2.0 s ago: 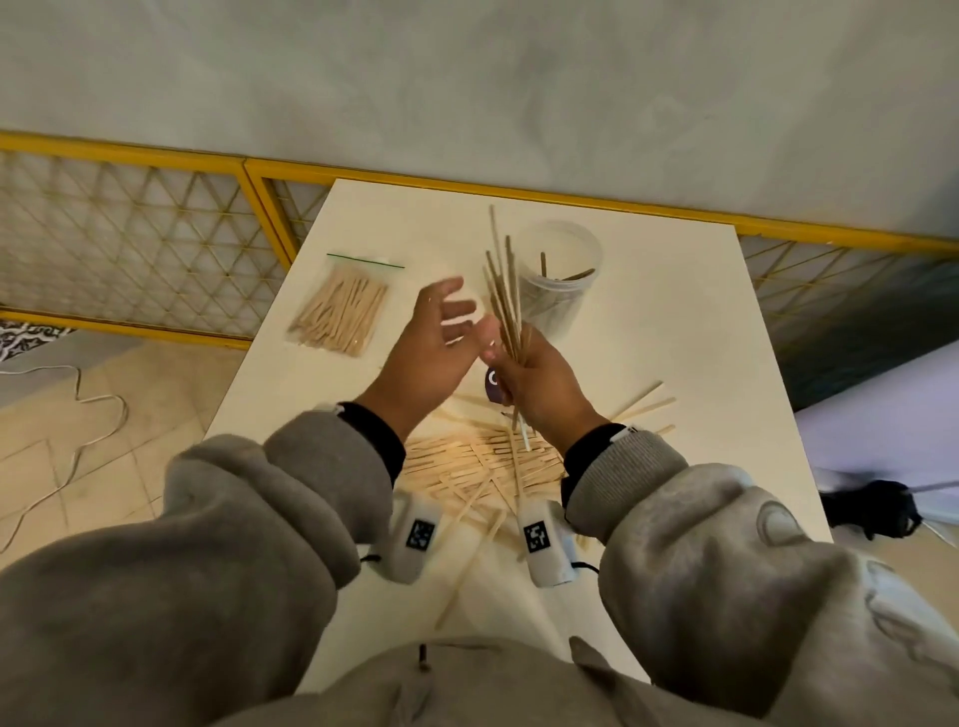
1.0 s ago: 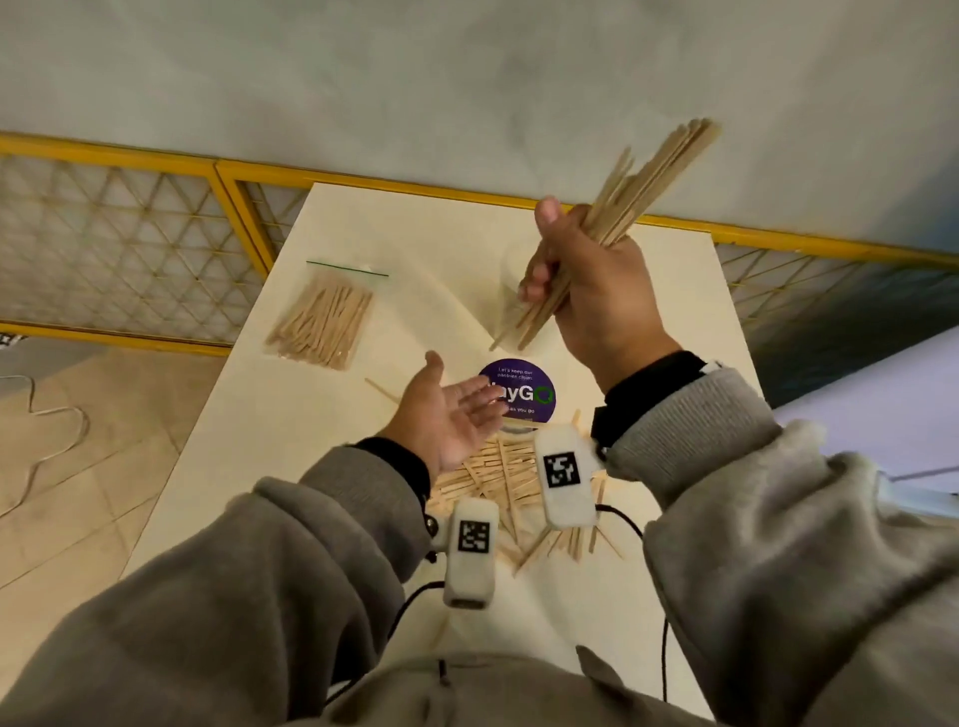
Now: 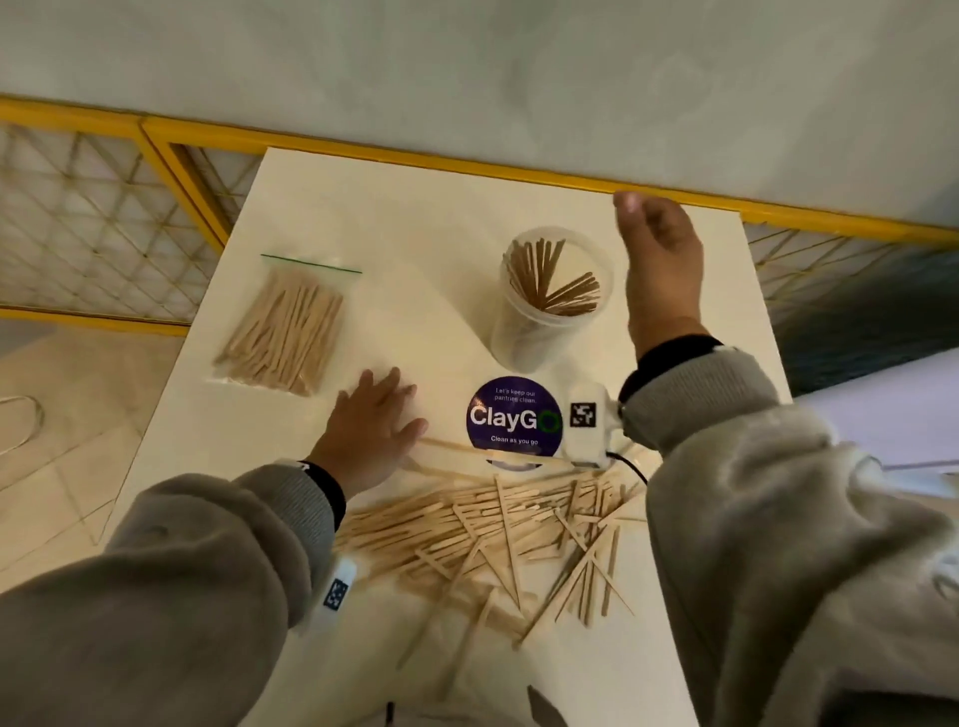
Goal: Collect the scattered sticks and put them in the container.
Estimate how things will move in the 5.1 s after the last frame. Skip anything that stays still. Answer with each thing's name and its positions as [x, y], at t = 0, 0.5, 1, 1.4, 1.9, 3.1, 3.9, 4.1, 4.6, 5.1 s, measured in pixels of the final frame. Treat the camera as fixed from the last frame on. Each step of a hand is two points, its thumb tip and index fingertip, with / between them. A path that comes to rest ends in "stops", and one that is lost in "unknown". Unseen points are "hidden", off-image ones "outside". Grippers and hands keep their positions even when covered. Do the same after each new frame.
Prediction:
bunch of wooden sticks: hidden hidden hidden hidden [471, 484] [534, 421] [529, 463] [507, 472] [510, 447] [534, 470]
left hand: [425, 416]/[412, 382] [493, 515]/[475, 461] [408, 717]/[376, 550] [464, 682]/[413, 536] [430, 521]/[424, 473] [414, 489]/[416, 487] [530, 493]/[511, 478] [545, 484]/[517, 447] [525, 433]/[536, 436] [444, 395]/[488, 412]
right hand: [618, 201]/[615, 206] [573, 482]/[593, 452] [509, 705]/[489, 562] [476, 591]/[498, 478] [533, 503]/[517, 466] [563, 454]/[573, 468] [516, 474]/[506, 489] [501, 505]/[496, 508] [488, 482]/[497, 509] [521, 512]/[553, 537]

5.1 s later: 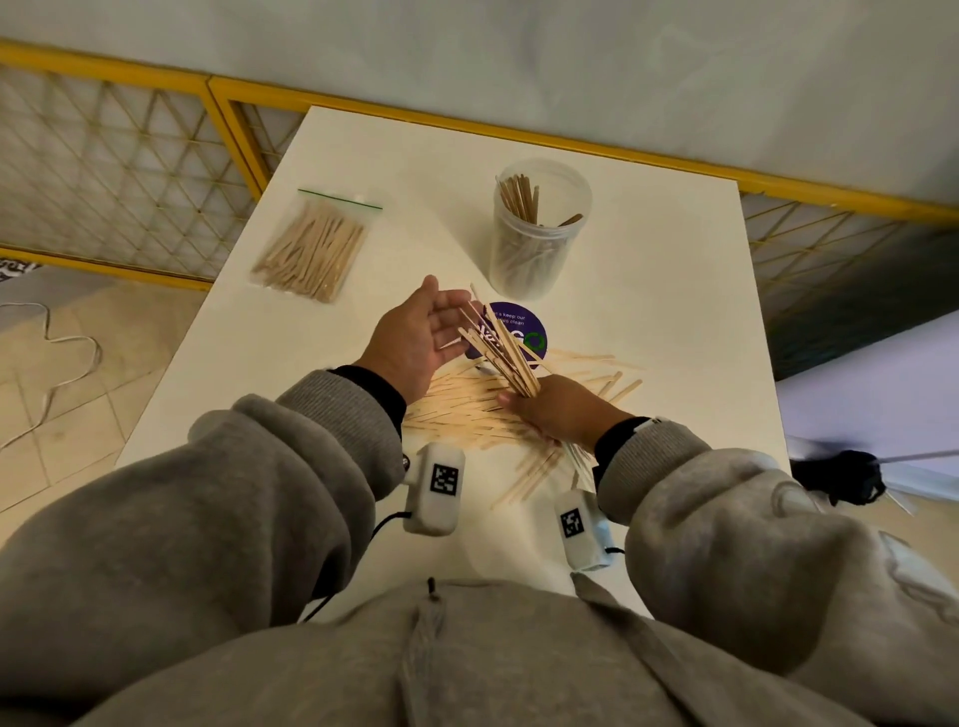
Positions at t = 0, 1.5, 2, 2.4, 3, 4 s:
bunch of wooden sticks: [512, 366] [515, 292] [640, 70] [548, 204] hidden hidden
bunch of wooden sticks: [468, 408] [468, 408] [468, 408] [468, 408] [519, 392] [491, 398]
left hand: [434, 274]/[471, 296] [487, 319]/[517, 328] [480, 291]/[491, 309] [495, 322]/[490, 297] [488, 392]/[473, 354] [434, 399]/[442, 377]
right hand: [495, 388]/[519, 406] [472, 278]/[489, 266] [612, 44]/[609, 58] [623, 147]/[621, 149] [534, 444]/[564, 368] [536, 399]/[528, 380]

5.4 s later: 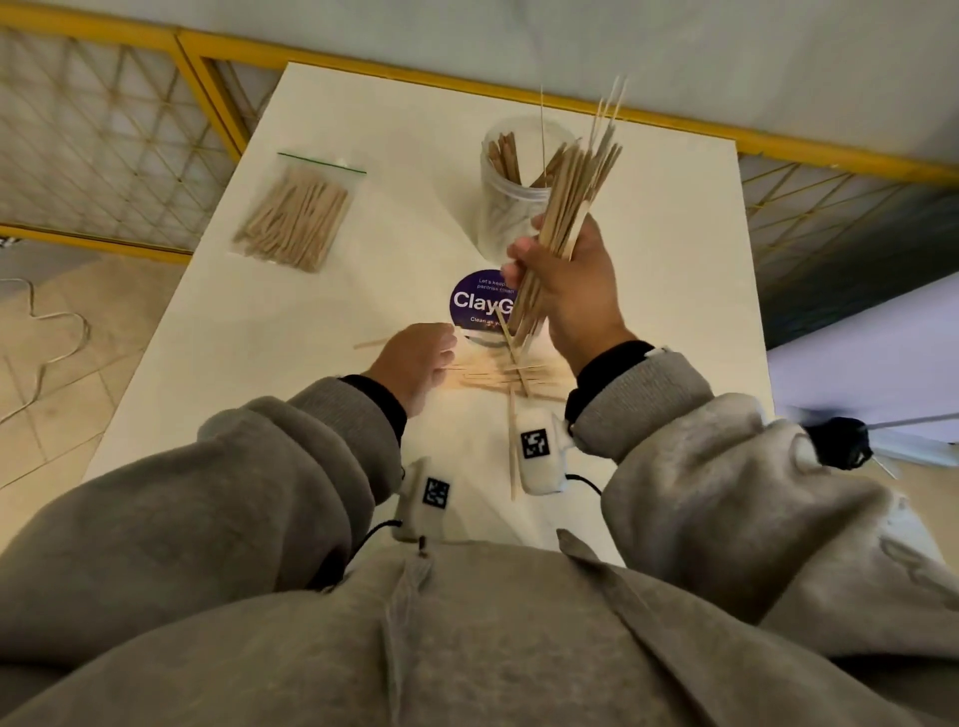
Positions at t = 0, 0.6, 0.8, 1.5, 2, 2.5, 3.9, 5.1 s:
bunch of wooden sticks: [562, 232] [512, 270] [503, 285] [614, 40] outside [522, 157] hidden hidden
left hand: [455, 330]/[468, 328] [479, 312]/[506, 324] [477, 314]/[507, 320] [441, 311]/[454, 324] [431, 294]/[446, 304] [430, 294]/[445, 306] [416, 319]/[405, 295] [465, 390]/[486, 371]
right hand: [522, 245]/[538, 228] [485, 246]/[496, 235] [471, 254]/[491, 235] outside outside [544, 62]/[547, 62] [599, 150]/[598, 122] [518, 395]/[521, 334]

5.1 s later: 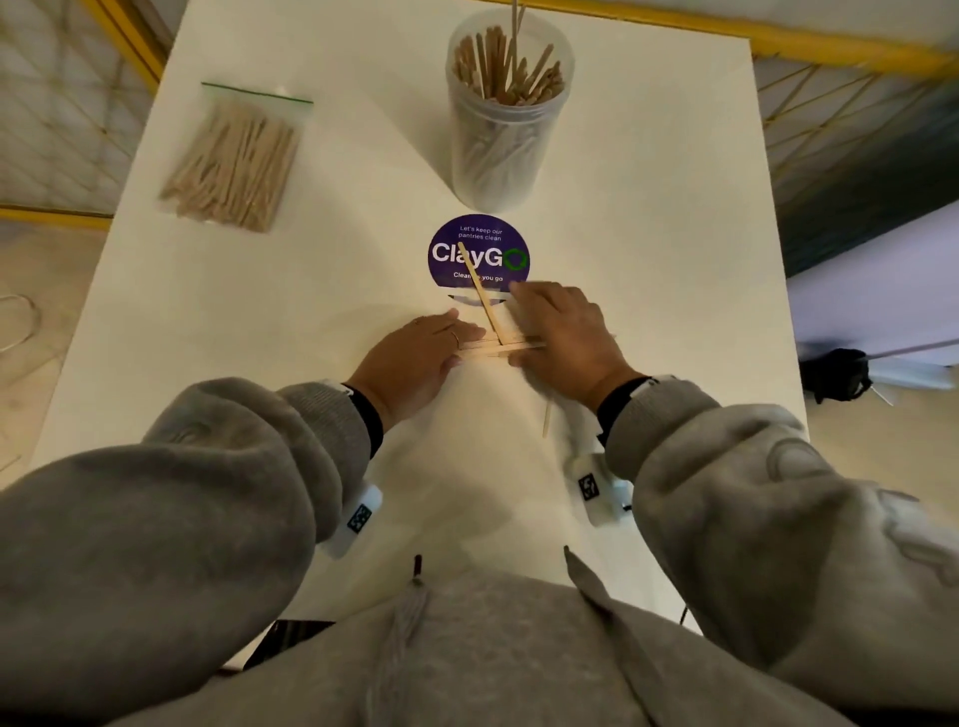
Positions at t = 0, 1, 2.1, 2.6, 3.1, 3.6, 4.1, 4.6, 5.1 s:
small bunch of wooden sticks: [491, 346] [496, 354] [493, 369] [479, 353] [503, 352] [514, 330] [527, 197] [497, 130] [356, 125]
left hand: [453, 358]/[476, 334] [466, 353]/[458, 321] [455, 378]/[453, 364] [443, 358]/[435, 342] [461, 389]/[444, 364] [429, 352]/[422, 330] [495, 212]/[526, 255] [405, 144]/[484, 191] [386, 213]/[423, 207]
right hand: [513, 359]/[514, 288] [532, 376]/[533, 334] [521, 366]/[528, 364] [532, 352]/[515, 334] [564, 380]/[574, 366] [607, 364]/[602, 363] [502, 189]/[489, 232] [481, 127]/[469, 131] [363, 90]/[376, 14]

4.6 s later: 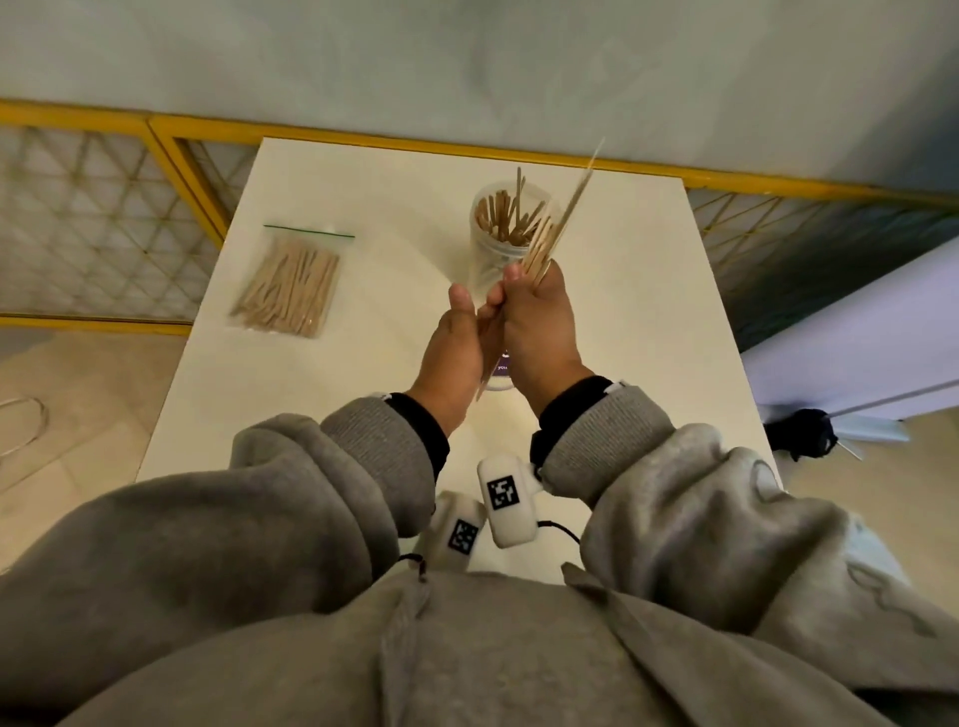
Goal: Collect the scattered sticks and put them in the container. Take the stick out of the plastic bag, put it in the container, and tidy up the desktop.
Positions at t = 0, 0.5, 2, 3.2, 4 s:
small bunch of wooden sticks: [527, 277] [450, 285] hidden hidden hidden
clear zip bag of sticks: [291, 282] [291, 282] [304, 279] [384, 367] [397, 369]
left hand: [457, 283]/[511, 310] [434, 327]/[466, 323] [344, 329]/[313, 297] [446, 426]/[438, 414] [429, 402]/[437, 412]
right hand: [510, 270]/[503, 273] [438, 257]/[448, 213] [516, 207]/[538, 180] [466, 424]/[456, 423] [437, 404]/[430, 420]

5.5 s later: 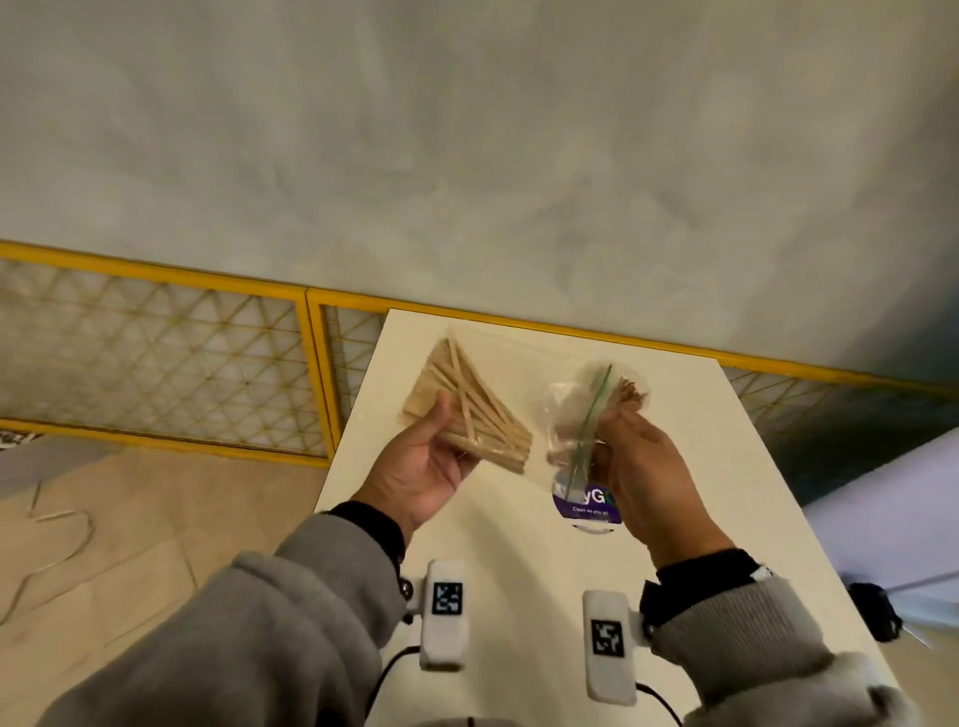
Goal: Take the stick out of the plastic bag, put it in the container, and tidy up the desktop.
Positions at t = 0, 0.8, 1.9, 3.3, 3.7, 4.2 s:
clear zip bag of sticks: [494, 412] [514, 417] [542, 456] [471, 430] [461, 442] [419, 423]
bunch of wooden sticks: [477, 393] [505, 409] [569, 442] [615, 371] hidden hidden
single wooden stick: hidden hidden hidden [582, 410] [582, 410] [510, 473]
left hand: [455, 393]/[475, 388] [488, 424]/[496, 416] [536, 464]/[537, 455] [460, 428]/[458, 426] [454, 442]/[452, 441] [418, 432]/[417, 417]
right hand: [595, 420]/[573, 416] [581, 442]/[569, 441] [590, 497]/[573, 487] [603, 355]/[613, 343] [584, 385]/[586, 373] [492, 513]/[501, 494]

